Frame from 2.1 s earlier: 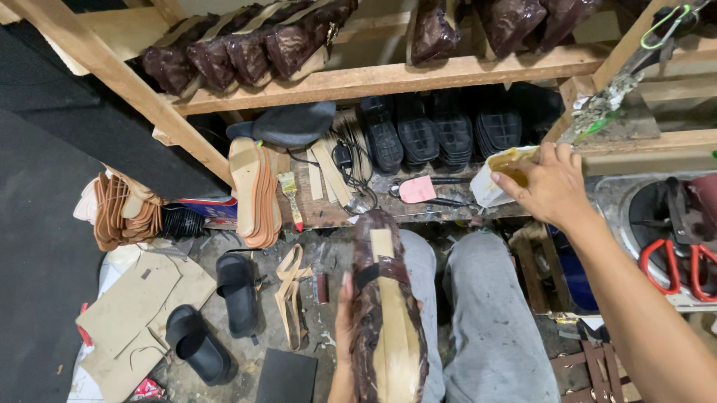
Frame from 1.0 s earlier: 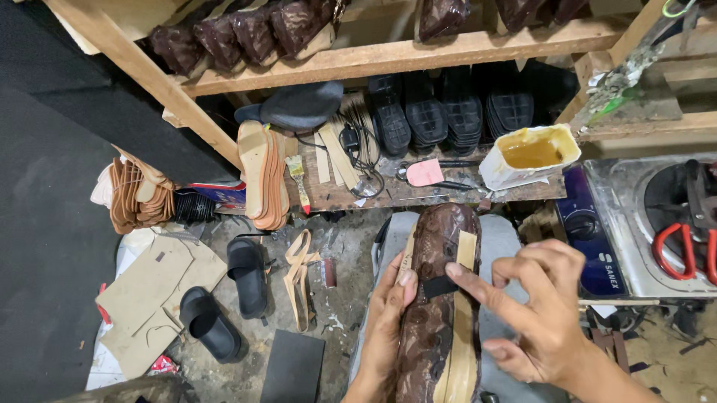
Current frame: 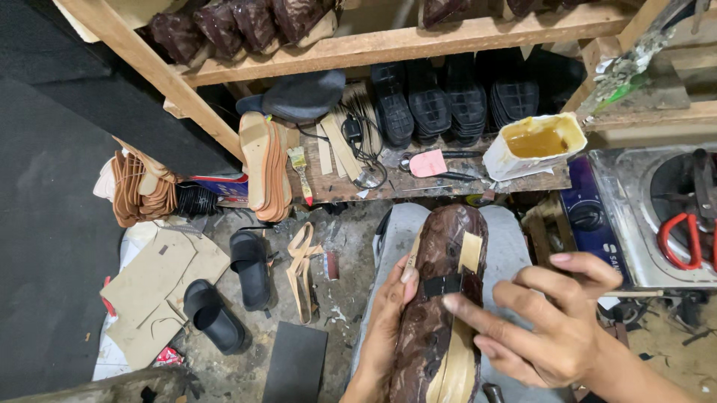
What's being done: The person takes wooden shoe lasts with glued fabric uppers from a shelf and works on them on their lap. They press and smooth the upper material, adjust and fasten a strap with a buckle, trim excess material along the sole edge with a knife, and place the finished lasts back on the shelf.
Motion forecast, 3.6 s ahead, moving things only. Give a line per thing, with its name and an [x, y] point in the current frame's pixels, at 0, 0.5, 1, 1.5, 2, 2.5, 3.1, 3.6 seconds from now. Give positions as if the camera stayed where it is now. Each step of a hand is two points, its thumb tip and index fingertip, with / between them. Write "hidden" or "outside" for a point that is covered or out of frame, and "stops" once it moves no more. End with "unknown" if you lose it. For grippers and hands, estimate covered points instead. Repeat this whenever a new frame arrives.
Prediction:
shoe last with brown upper and black strap: [443, 306] [447, 310] [446, 312] [455, 258] [436, 242] [452, 239] [456, 241] [458, 238]
left hand: [401, 278]/[422, 251] [412, 281]/[436, 255] [409, 279]/[442, 265] [412, 235]/[435, 222] [406, 259]/[396, 235] [425, 275]/[410, 234] [423, 275]/[414, 238] [425, 273]/[415, 237]
right hand: [481, 331]/[462, 295] [488, 317]/[466, 280] [499, 309]/[484, 271] [624, 166]/[599, 144] [523, 145]/[542, 150] [547, 220]/[535, 194] [517, 255]/[495, 214] [473, 282]/[445, 246]

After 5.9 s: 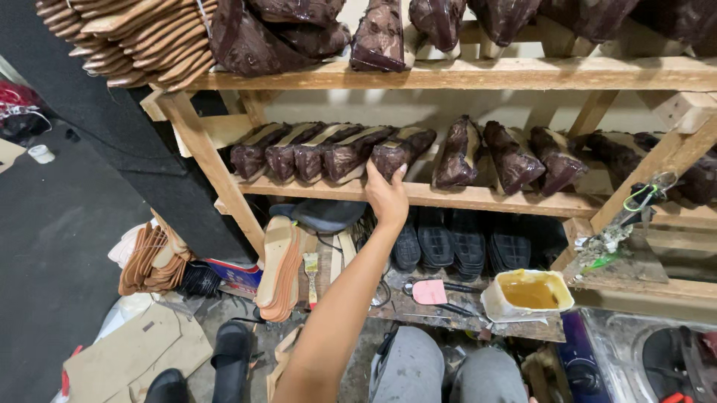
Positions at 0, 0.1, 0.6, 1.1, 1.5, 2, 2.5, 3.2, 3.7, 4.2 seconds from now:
shoe last with brown patterned upper, strapless: [458, 153] [458, 153] [458, 153] [442, 147] [470, 287] [513, 381] outside outside outside outside
left hand: [403, 161]/[371, 148] [404, 160]/[371, 147] [473, 188]/[445, 144] [448, 162]/[419, 146] [449, 347]/[419, 304] outside/[450, 368] outside/[426, 375] [348, 388]/[440, 382] [374, 391]/[434, 370] [392, 402]/[433, 390]
right hand: [528, 400]/[532, 372] outside/[532, 375] [521, 396]/[533, 365] [517, 391]/[537, 359] outside/[576, 380] outside/[587, 368] outside/[538, 395] outside outside/[488, 384] outside/[447, 376]

